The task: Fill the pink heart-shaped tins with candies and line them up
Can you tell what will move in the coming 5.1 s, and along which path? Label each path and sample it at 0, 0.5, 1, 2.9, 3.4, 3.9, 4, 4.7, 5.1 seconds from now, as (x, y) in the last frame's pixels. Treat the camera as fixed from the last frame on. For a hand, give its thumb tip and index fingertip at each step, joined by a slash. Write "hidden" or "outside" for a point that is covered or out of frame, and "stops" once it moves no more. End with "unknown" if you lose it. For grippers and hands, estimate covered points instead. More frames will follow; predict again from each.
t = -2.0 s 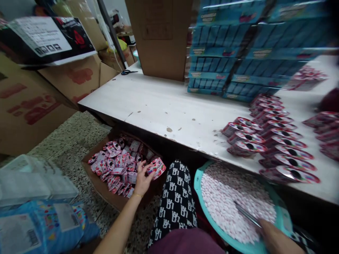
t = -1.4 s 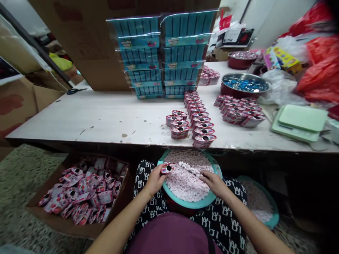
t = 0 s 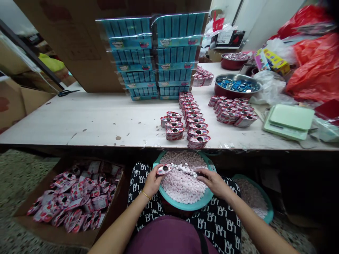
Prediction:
metal scoop: (188, 171) (185, 172) (186, 170) hidden hidden (186, 178) (187, 178) (190, 173) (197, 180)
pink heart-shaped tin: (164, 169) (171, 173) (169, 172) (176, 132) stops
pink heart-shaped tin: hidden hidden hidden hidden hidden hidden (119, 177) (175, 175) (170, 170)
left hand: (164, 175)/(164, 166) (168, 179)/(171, 169) (169, 178)/(170, 168) (105, 182)/(100, 177) (114, 197)/(113, 188) unknown

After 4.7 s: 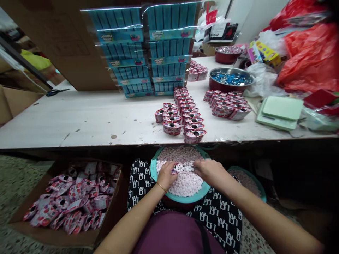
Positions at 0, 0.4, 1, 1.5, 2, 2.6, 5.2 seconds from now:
metal scoop: (187, 167) (195, 173) (186, 168) (183, 165) (186, 176) (185, 169) (189, 176)
pink heart-shaped tin: (173, 170) (168, 166) (158, 164) (172, 168) (159, 165) (167, 168) (173, 130)
left hand: (175, 174)/(178, 164) (169, 171)/(169, 162) (163, 168)/(159, 159) (170, 174)/(172, 163) (160, 171)/(160, 161) (165, 175)/(167, 163) (108, 181)/(102, 176)
right hand: (195, 169)/(196, 169) (202, 174)/(200, 173) (194, 171)/(191, 169) (198, 166)/(194, 167) (190, 175)/(187, 176) (200, 169)/(193, 169) (194, 178)/(190, 175)

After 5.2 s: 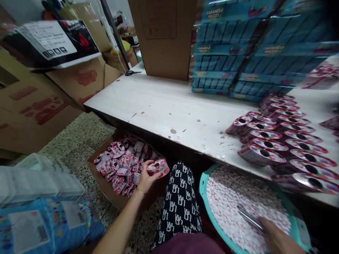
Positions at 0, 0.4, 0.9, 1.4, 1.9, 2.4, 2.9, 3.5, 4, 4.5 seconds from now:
metal scoop: (251, 218) (242, 211) (279, 223) (263, 214) (253, 206) (278, 218) (278, 221) (274, 227) (285, 231) (278, 230)
pink heart-shaped tin: (158, 168) (206, 186) (241, 201) (226, 187) (220, 185) (231, 195) (229, 194) (219, 190) (226, 198) (242, 197)
left hand: (160, 173)/(154, 163) (212, 200)/(206, 184) (239, 209)/(249, 201) (236, 199)/(231, 186) (234, 201)/(225, 183) (238, 207)/(240, 196) (231, 204)/(235, 194) (228, 202)/(226, 190) (224, 205)/(235, 196) (259, 216)/(248, 193)
right hand: (260, 227)/(250, 216) (258, 218)/(249, 214) (320, 246)/(301, 240) (283, 230)/(272, 222) (271, 220)/(261, 215) (331, 248)/(300, 234) (324, 247)/(306, 242) (292, 236)/(280, 233) outside/(302, 248) (307, 250)/(293, 246)

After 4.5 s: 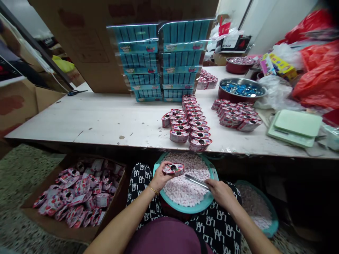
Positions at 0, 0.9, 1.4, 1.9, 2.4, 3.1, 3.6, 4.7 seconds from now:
metal scoop: (197, 181) hidden hidden (181, 177) (186, 174) (190, 178) (182, 180) (196, 181)
pink heart-shaped tin: (173, 169) (181, 139) stops
pink heart-shaped tin: hidden hidden hidden hidden (162, 170) (177, 176) (165, 169) (175, 176)
left hand: (176, 176)/(172, 165) (112, 168)/(109, 165) (110, 177)/(106, 173) unknown

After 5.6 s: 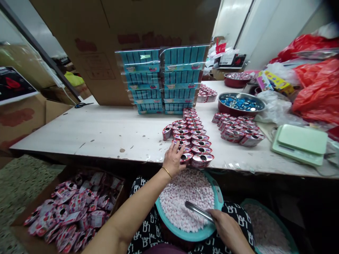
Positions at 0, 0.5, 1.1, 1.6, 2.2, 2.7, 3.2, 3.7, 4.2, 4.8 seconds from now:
metal scoop: (199, 211) (196, 208) (193, 205) (188, 201) (190, 193) (191, 194) (197, 197) (197, 207) (196, 207) (194, 206)
pink heart-shaped tin: (185, 158) (181, 137) stops
pink heart-shaped tin: (167, 132) (167, 132) (163, 132) (152, 164) (169, 189) (176, 191) (171, 191) (165, 189) (166, 188) (164, 186)
pink heart-shaped tin: (181, 132) (179, 122) stops
pink heart-shaped tin: (180, 127) (178, 119) stops
left hand: (185, 166)/(186, 146) (182, 143)/(181, 128) (160, 135)/(159, 128) (150, 166)/(147, 157) (169, 195)/(171, 184) (173, 198)/(177, 186) (164, 198)/(170, 186) (162, 197)/(166, 186) (160, 195)/(167, 185) (162, 194)/(169, 185)

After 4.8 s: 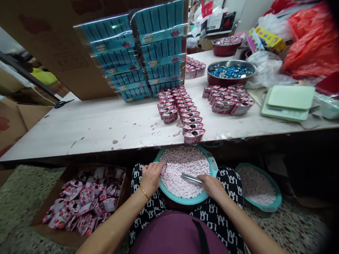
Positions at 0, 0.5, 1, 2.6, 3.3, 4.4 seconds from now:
metal scoop: (192, 179) (191, 178) (191, 179) (198, 175) (183, 173) (185, 172)
pink heart-shaped tin: (162, 167) (160, 168) (162, 161) (170, 123) stops
pink heart-shaped tin: hidden hidden hidden hidden (106, 191) (173, 175)
left hand: (159, 174)/(165, 165) (158, 174)/(163, 167) (161, 166)/(159, 156) unknown
right hand: (204, 181)/(198, 182) (203, 181)/(196, 179) (203, 182)/(196, 180) (208, 177)/(203, 177) (183, 173)/(180, 174) (198, 172)/(195, 173)

